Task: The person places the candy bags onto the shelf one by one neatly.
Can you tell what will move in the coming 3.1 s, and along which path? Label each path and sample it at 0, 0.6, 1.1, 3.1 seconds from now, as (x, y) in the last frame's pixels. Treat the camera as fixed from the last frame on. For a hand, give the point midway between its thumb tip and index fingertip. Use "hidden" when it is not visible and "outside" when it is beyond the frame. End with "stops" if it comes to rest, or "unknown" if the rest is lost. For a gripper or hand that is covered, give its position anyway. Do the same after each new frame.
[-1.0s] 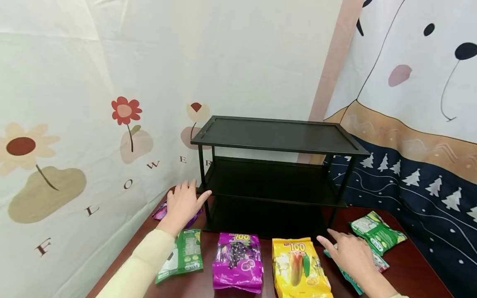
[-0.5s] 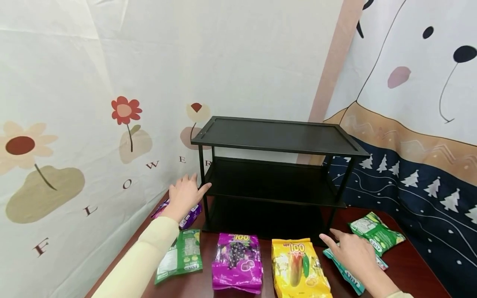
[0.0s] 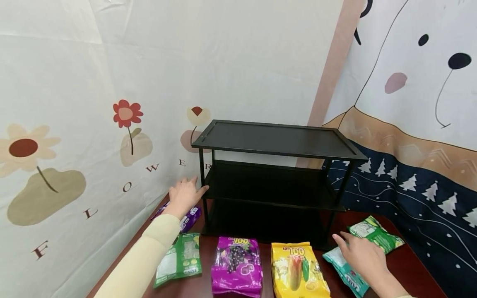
right hand: (331, 237) (335, 247) (331, 258) (335, 271)

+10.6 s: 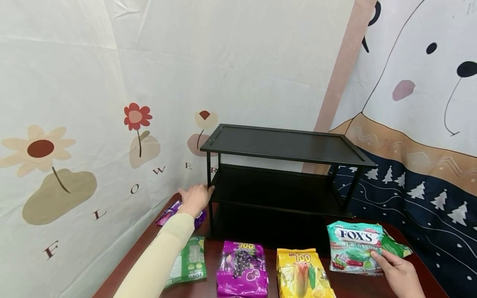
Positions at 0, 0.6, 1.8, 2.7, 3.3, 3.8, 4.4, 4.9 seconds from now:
teal Fox's mint candy bag: (356, 248) (352, 227) (338, 176) (337, 141) (329, 141) (325, 148) (321, 147) (320, 146)
right hand: (372, 249) (365, 228) (351, 177) (351, 140) (342, 133) (341, 129) (314, 155) (311, 160)

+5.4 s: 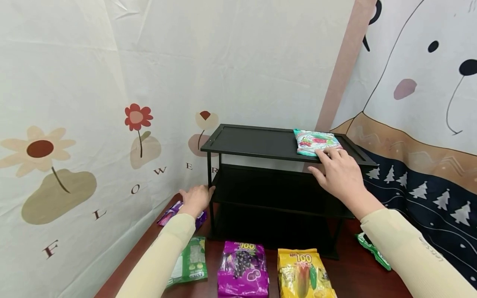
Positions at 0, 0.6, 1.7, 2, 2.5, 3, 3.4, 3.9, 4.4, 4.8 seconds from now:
right hand: (307, 161) (308, 162) (330, 156) (336, 157) (354, 153) (363, 159) (363, 168) (353, 183) (346, 193) (342, 203)

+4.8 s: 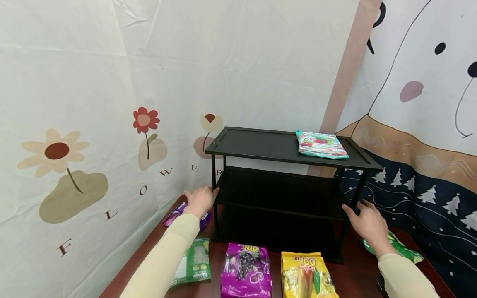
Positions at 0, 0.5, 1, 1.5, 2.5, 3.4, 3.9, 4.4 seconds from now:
left hand: (208, 194) (209, 190) (194, 184) (178, 207) (176, 228) (179, 218) (183, 210) (183, 207)

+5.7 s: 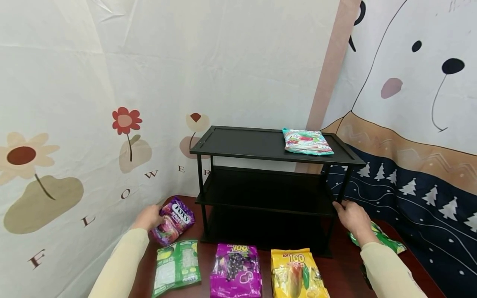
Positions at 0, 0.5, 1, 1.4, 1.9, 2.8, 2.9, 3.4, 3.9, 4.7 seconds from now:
purple Fox's berries candy bag: (173, 221) (171, 222) (172, 218) (172, 212) (170, 206) (169, 194) (170, 192) (182, 189) (198, 186) (220, 164)
left hand: (155, 215) (153, 218) (155, 213) (154, 208) (148, 202) (142, 194) (143, 193) (155, 190) (171, 184) (194, 162)

